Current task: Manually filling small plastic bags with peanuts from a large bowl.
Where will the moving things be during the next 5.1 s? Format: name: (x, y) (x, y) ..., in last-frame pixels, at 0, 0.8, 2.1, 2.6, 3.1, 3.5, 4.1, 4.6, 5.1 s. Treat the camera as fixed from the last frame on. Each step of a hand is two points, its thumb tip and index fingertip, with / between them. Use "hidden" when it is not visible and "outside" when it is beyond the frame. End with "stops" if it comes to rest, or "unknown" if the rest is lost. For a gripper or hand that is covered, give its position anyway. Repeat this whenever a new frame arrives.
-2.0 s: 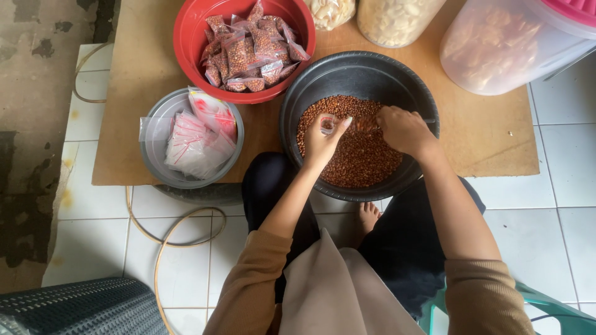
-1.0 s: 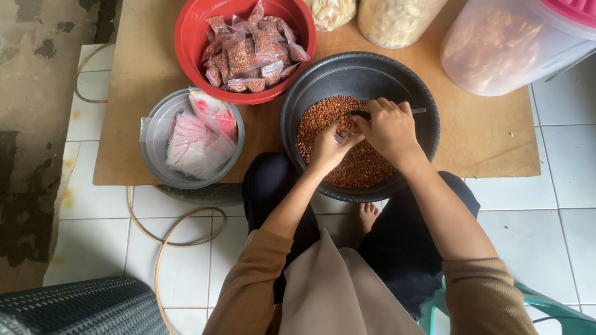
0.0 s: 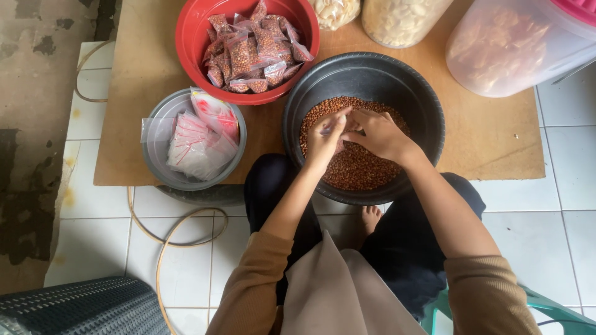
metal spoon: (359, 126) (366, 113) (376, 142) stops
small clear zip bag of peanuts: (335, 136) (346, 127) (229, 68) (229, 68) (229, 68) hidden hidden hidden hidden
small clear zip bag for peanuts: hidden hidden hidden (226, 164) (238, 153) (317, 118) (385, 114) (365, 114) (369, 109)
left hand: (349, 116)/(353, 110) (339, 115)/(340, 121) (233, 105)/(229, 92) (206, 167)/(210, 158) (241, 165)/(224, 143) (329, 134)/(314, 90) (387, 134)/(388, 91) (371, 121)/(366, 96) (371, 115)/(369, 109)
right hand: (344, 136)/(350, 130) (354, 114)/(358, 113) (255, 107)/(249, 93) (237, 146)/(237, 139) (237, 146)/(231, 132) (317, 104)/(314, 71) (382, 111)/(386, 87) (384, 93)/(394, 90) (376, 116)/(379, 115)

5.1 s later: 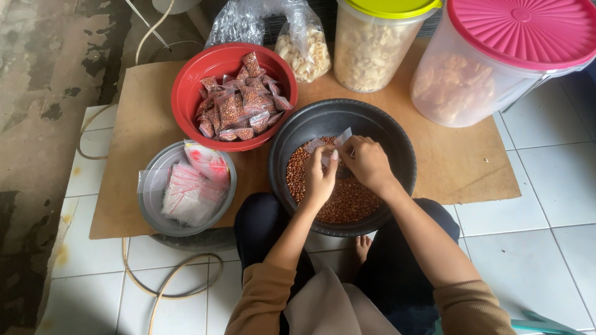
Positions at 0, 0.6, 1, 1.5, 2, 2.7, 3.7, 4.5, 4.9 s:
metal spoon: (348, 178) (348, 178) (348, 178) (348, 178) (348, 178) (348, 178) (318, 193) (366, 140) (356, 138)
small clear zip bag for peanuts: (337, 149) (335, 160) (335, 154) (333, 156) (334, 161) (316, 157) (292, 155) (326, 172) (331, 171)
left hand: (337, 154)/(336, 149) (332, 153)/(328, 156) (332, 156)/(328, 159) (340, 163)/(332, 140) (345, 171)/(337, 140) (327, 156)/(315, 148) (281, 140)/(299, 135) (317, 149)/(342, 154) (330, 149)/(347, 152)
right hand: (345, 154)/(347, 153) (341, 157)/(344, 155) (341, 156)/(342, 147) (341, 153)/(344, 148) (336, 162)/(336, 158) (353, 152)/(358, 150) (317, 201)/(318, 196) (366, 140)/(372, 138) (356, 141)/(362, 138)

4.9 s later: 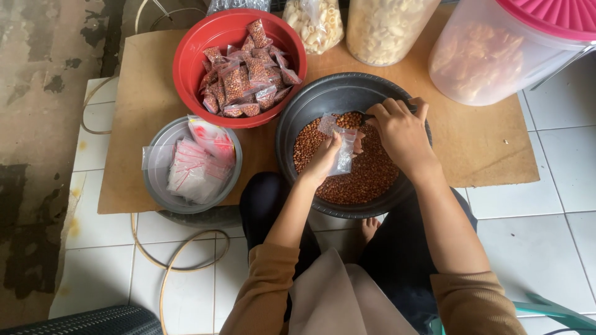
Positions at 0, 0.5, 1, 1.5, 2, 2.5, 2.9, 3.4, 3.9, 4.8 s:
metal spoon: (371, 116) (363, 113) (376, 143) (350, 169) (370, 145) (357, 120) (349, 121) (346, 120) (358, 150) (369, 150)
small clear zip bag for peanuts: (341, 152) (338, 147) (332, 133) (327, 143) (321, 134) (333, 136) (334, 138) (333, 136) (324, 138) (330, 135)
left hand: (341, 128)/(359, 131) (329, 126)/(355, 133) (336, 130)/(343, 124) (341, 130)/(336, 125) (342, 130)/(326, 127) (347, 135)/(334, 134) (350, 134)/(329, 141) (350, 137)/(335, 135) (329, 128)/(336, 139) (349, 139)/(327, 119)
right hand: (370, 119)/(376, 117) (367, 114)/(371, 111) (387, 141)/(386, 141) (349, 170)/(346, 170) (372, 144)/(371, 142) (357, 124)/(360, 123) (351, 128)/(353, 123) (350, 127)/(351, 120) (369, 148)/(365, 151) (376, 148)/(374, 154)

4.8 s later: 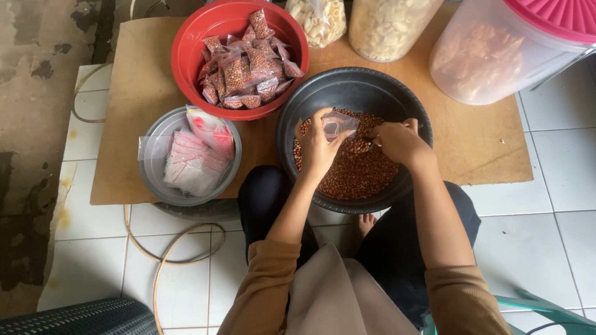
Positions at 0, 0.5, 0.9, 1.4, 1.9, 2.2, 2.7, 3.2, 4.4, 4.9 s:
metal spoon: (372, 143) (368, 118) (359, 114) (374, 137) (359, 156) (352, 165) (372, 137) (361, 116) (364, 123) (378, 106)
small clear zip bag for peanuts: (335, 128) (339, 133) (343, 132) (320, 134) (328, 145) (328, 147) (327, 148) (336, 148) (346, 143) (339, 138)
left hand: (354, 132)/(333, 111) (360, 140)/(333, 109) (361, 140)/(335, 110) (300, 118)/(305, 94) (294, 120)/(341, 111) (295, 119)/(343, 133) (297, 116)/(342, 120) (318, 117)/(350, 136) (338, 133)/(347, 126) (319, 118)/(363, 134)
right hand: (381, 141)/(378, 148) (371, 119)/(373, 120) (368, 115)/(366, 114) (382, 139)/(378, 133) (364, 161)/(359, 159) (353, 171)/(350, 172) (374, 133)/(371, 136) (364, 120)/(366, 121) (355, 133)/(357, 131) (378, 110)/(386, 110)

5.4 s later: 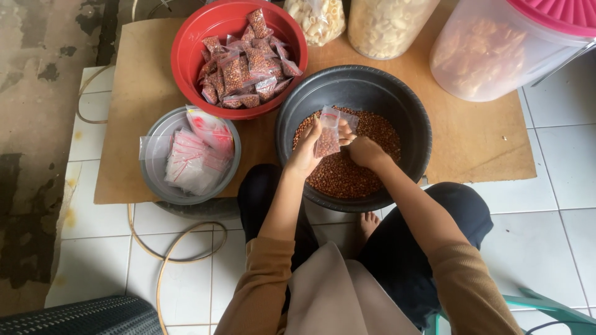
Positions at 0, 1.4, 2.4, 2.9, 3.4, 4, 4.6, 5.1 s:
metal spoon: hidden (367, 111) (364, 145) (363, 159) (384, 119) (370, 137) (347, 155) (383, 123)
small clear zip bag for peanuts: (327, 133) (341, 140) (327, 129) (325, 127) (348, 143) (339, 127) (325, 126) (334, 134)
left hand: (314, 117)/(344, 121) (331, 120)/(360, 127) (311, 112)/(342, 110) (310, 112)/(337, 109) (354, 129)/(362, 139) (345, 120)/(353, 111) (313, 113)/(335, 108) (326, 115)/(350, 118)
right hand: (355, 150)/(355, 151) (356, 111)/(368, 108) (335, 166)/(338, 167) (349, 163)/(352, 163) (377, 117)/(380, 112) (371, 141)/(371, 135) (340, 160)/(341, 158) (379, 117)/(380, 118)

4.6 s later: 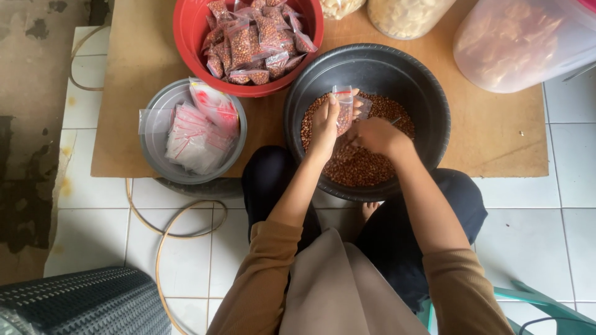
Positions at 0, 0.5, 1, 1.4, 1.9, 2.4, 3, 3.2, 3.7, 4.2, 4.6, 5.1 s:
metal spoon: (359, 141) (401, 110) (400, 98) (382, 95) (385, 100) (385, 101) (379, 109) (377, 112) (372, 118) stops
small clear zip bag for peanuts: (343, 110) (351, 120) (363, 126) (360, 125) (355, 123) (358, 115) (334, 98) (313, 79) (245, 35) stops
left hand: (330, 95)/(353, 91) (343, 98)/(367, 102) (365, 109)/(377, 120) (356, 103)/(376, 112) (350, 108)/(359, 110) (352, 104)/(352, 110) (335, 94)/(325, 101) (307, 73)/(301, 81) (227, 91)/(226, 84) (221, 152)/(224, 145) (227, 137)/(222, 130) (341, 112)/(344, 107)
right hand: (351, 146)/(353, 144) (398, 102)/(398, 104) (400, 88)/(399, 90) (383, 87)/(380, 92) (363, 112)/(370, 109) (369, 107)/(375, 106) (348, 94)/(349, 93) (324, 76)/(325, 76) (258, 84)/(255, 75) (234, 142)/(234, 137) (236, 132)/(232, 127) (375, 99)/(373, 97)

